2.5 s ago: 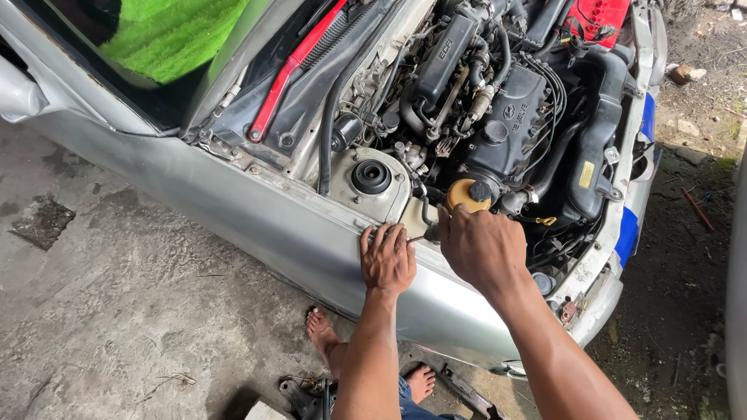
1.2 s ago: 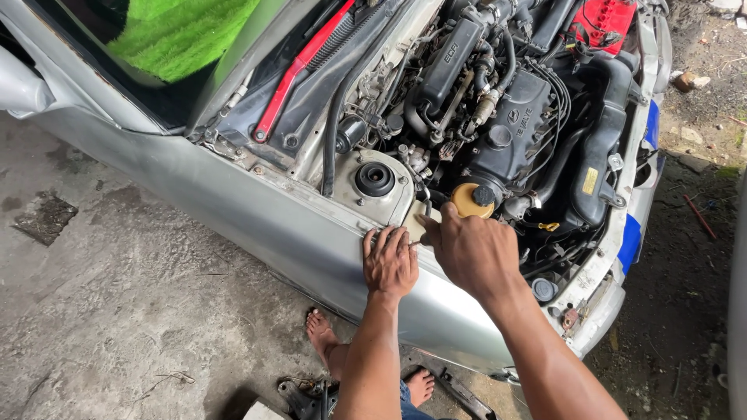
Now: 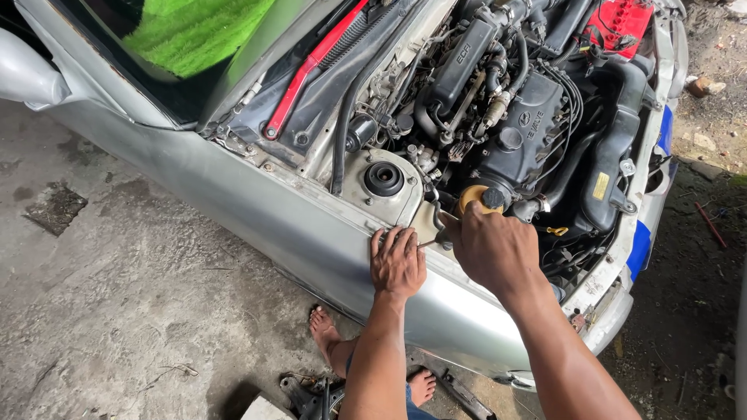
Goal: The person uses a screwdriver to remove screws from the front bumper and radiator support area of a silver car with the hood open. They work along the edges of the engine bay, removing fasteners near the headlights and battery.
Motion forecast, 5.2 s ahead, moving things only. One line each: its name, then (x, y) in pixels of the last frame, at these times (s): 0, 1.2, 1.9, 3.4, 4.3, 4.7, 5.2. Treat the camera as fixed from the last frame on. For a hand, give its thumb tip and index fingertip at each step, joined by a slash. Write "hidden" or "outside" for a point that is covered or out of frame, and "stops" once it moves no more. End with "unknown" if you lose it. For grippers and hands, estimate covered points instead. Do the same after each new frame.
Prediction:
screwdriver with dark green and black handle: (444, 238) (441, 244) (598, 324) (649, 339) (651, 341) (635, 339) (646, 341)
left hand: (419, 246)/(415, 233) (421, 248)/(418, 234) (518, 307)/(526, 293) (570, 333)/(570, 318) stops
right hand: (453, 224)/(476, 222) (445, 224)/(468, 240) (617, 322)/(621, 331) (673, 337)/(673, 355) (669, 343)/(670, 349) (655, 339)/(648, 344) (665, 335)/(668, 349)

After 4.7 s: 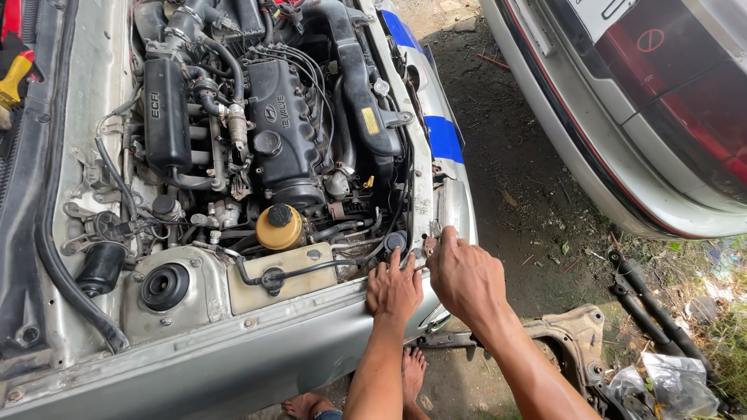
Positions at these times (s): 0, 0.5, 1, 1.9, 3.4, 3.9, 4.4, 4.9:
right hand: (436, 252)/(442, 255) (435, 247)/(450, 252) (427, 249)/(443, 255) (422, 258)/(430, 252) (436, 251)/(450, 251) (432, 250)/(446, 253) (418, 241)/(439, 250) (431, 251)/(442, 251)

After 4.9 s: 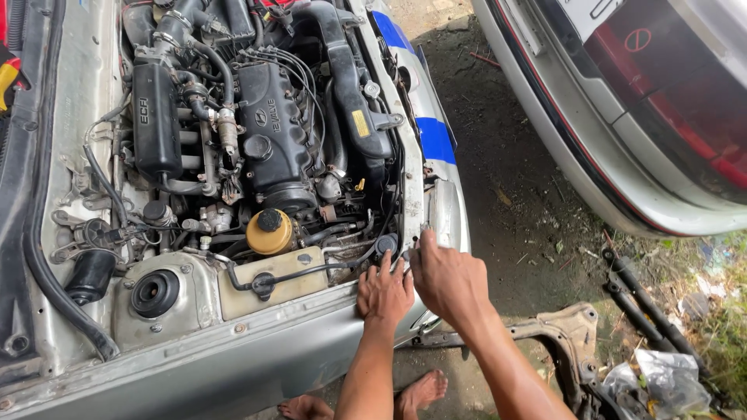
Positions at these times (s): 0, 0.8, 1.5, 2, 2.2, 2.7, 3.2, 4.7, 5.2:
screwdriver with dark green and black handle: (412, 268) (424, 260) (428, 269) (455, 257) (485, 211) (484, 159) (478, 185) (482, 226) (486, 224)
left hand: (408, 275)/(401, 261) (409, 274)/(403, 260) (408, 277)/(405, 260) (412, 271)/(405, 257) (430, 244)/(424, 227) (444, 215)/(421, 192) (440, 228)/(409, 235) (450, 249)/(414, 239) (439, 239)/(413, 238)
right hand: (414, 256)/(426, 256) (422, 238)/(440, 253) (422, 263)/(445, 268) (470, 258)/(468, 253) (502, 204)/(494, 202) (496, 160)/(489, 159) (492, 184)/(470, 178) (488, 236)/(477, 215) (469, 215)/(460, 203)

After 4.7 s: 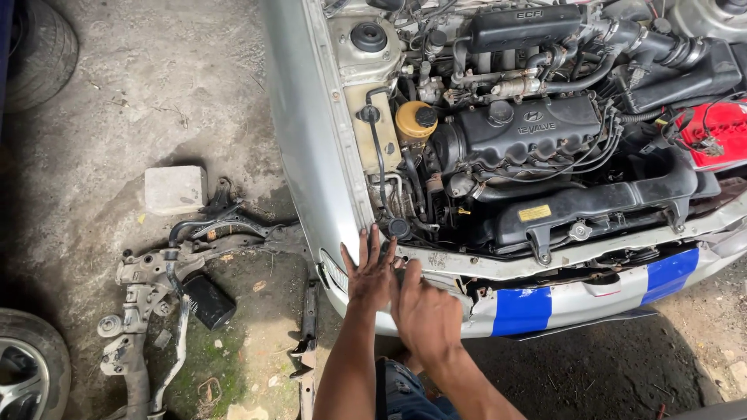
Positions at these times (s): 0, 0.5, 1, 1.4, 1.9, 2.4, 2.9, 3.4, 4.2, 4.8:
screwdriver with dark green and black handle: (399, 278) (400, 278) (402, 279) (401, 290) (401, 291) (394, 295) (396, 296) (402, 291) (398, 278) (403, 283)
left hand: (384, 274)/(395, 236) (395, 263)/(398, 237) (391, 271)/(396, 238) stops
right hand: (388, 279)/(411, 276) (409, 256)/(424, 257) (407, 271)/(414, 309) (394, 312)/(422, 273) (393, 294)/(411, 291) (385, 313)/(406, 319) (395, 303)/(412, 303) (400, 296)/(419, 301) (393, 268)/(418, 277) (405, 276)/(424, 283)

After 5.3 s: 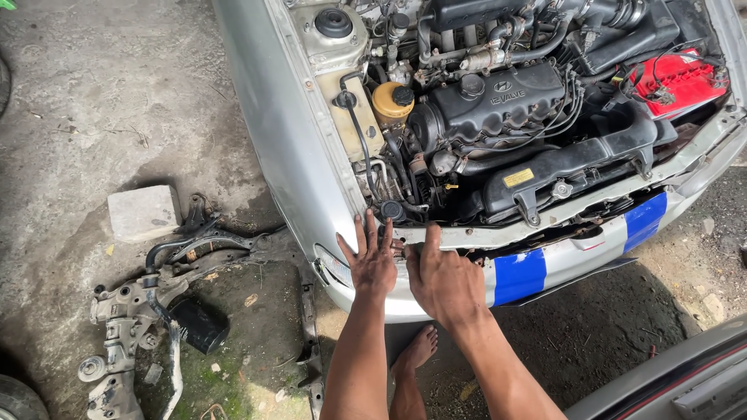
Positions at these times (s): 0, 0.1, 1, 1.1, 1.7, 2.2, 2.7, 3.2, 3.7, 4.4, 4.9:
screwdriver with dark green and black handle: (413, 251) (414, 250) (421, 256) (428, 253) (567, 211) (556, 214) (548, 213) (535, 210) (536, 206) stops
left hand: (389, 251)/(388, 220) (389, 251)/(388, 220) (391, 251)/(391, 220) (376, 258)/(393, 214) (478, 245)/(467, 217) (480, 240)/(478, 225) (483, 240)/(477, 227) (487, 231)/(479, 227) (484, 227)/(481, 229) (487, 232)/(487, 230) (492, 227)/(491, 227)
right hand: (409, 247)/(429, 241) (411, 248)/(428, 245) (411, 255)/(431, 252) (430, 254)/(441, 254) (587, 205)/(579, 210) (568, 212)/(568, 207) (553, 219)/(556, 210) (536, 209)/(536, 200) (538, 188)/(543, 185) (543, 196)/(543, 192) (543, 190)/(556, 188)

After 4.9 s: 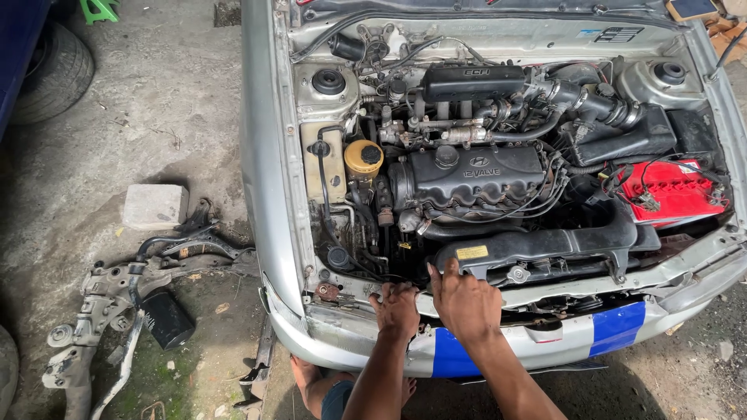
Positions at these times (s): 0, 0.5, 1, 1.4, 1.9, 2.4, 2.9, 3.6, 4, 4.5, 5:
left hand: (416, 297)/(418, 296) (403, 310)/(416, 298) (415, 299)/(417, 293) (416, 302)/(414, 291) (416, 297)/(416, 290) stops

